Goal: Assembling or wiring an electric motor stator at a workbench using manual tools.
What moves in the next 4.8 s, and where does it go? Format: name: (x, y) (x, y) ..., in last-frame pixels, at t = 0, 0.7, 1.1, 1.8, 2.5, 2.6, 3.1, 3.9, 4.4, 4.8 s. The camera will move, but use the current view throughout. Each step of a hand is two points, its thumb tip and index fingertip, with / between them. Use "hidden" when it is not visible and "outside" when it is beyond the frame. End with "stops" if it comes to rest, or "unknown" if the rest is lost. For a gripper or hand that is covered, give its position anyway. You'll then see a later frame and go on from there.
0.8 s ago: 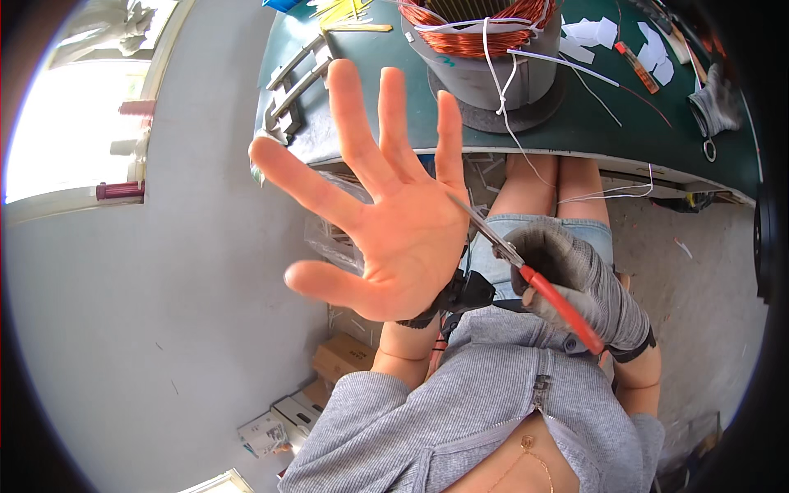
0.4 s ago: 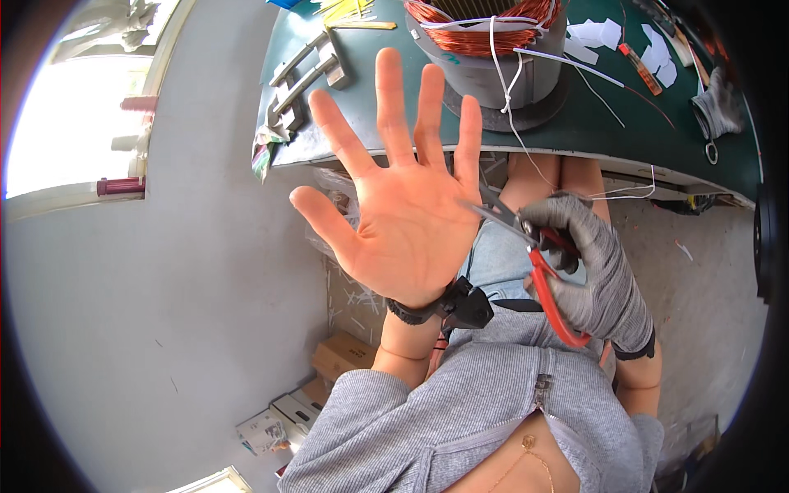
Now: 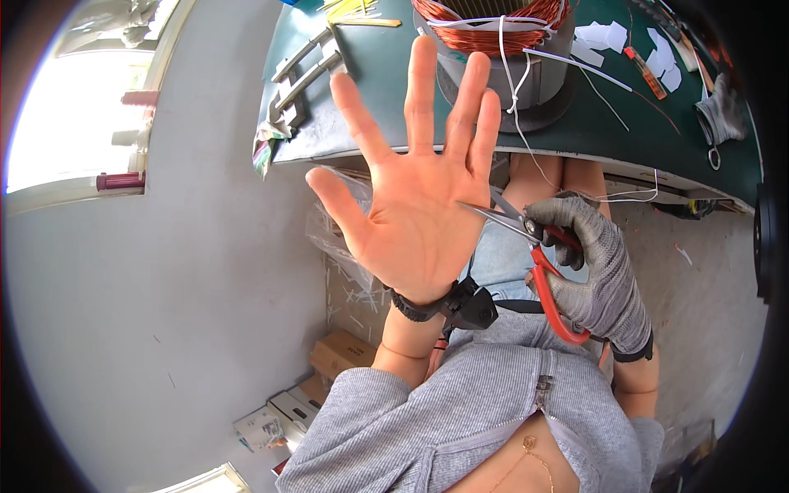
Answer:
red-handled scissors: (539, 246) (552, 250) (566, 232) (553, 251) (547, 240) (541, 220) (482, 225) (516, 238) (532, 234) (541, 231)
left hand: (311, 170)/(341, 67) (328, 152)/(362, 69) (323, 158)/(362, 68) unknown
right hand: (534, 281)/(535, 218) (553, 272)/(558, 217) (552, 268)/(557, 213) (552, 277)/(555, 223) (542, 266)/(545, 210) (534, 256)/(538, 198) (484, 258)/(472, 209) (513, 267)/(513, 213) (527, 270)/(532, 204) (534, 276)/(539, 207)

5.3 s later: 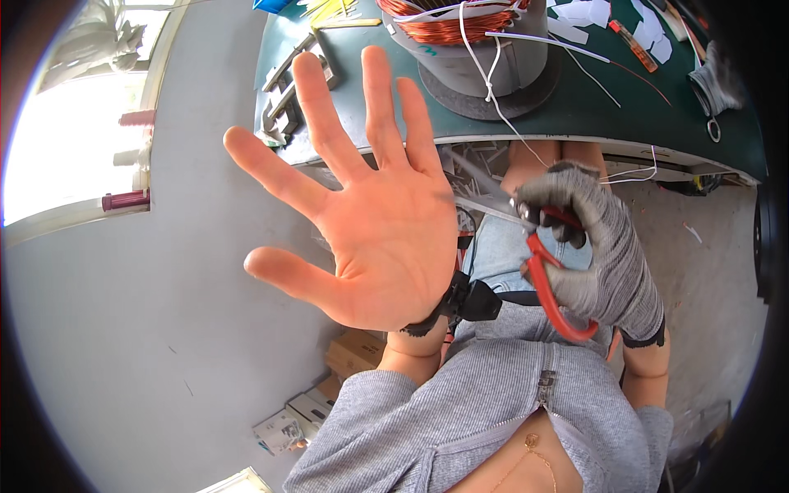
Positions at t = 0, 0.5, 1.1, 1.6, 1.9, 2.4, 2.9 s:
red-handled scissors: (533, 232) (533, 230) (536, 246) (517, 269) (518, 277) (518, 279) (528, 275)
left hand: (241, 258)/(227, 126) (244, 278)/(215, 138) (240, 283)/(208, 146) (276, 364)/(183, 245) unknown
right hand: (528, 269)/(530, 197) (525, 276)/(525, 206) (527, 282)/(528, 213) (511, 314)/(506, 248) (508, 314)/(496, 248) (515, 314)/(503, 251) (526, 315)/(502, 253)

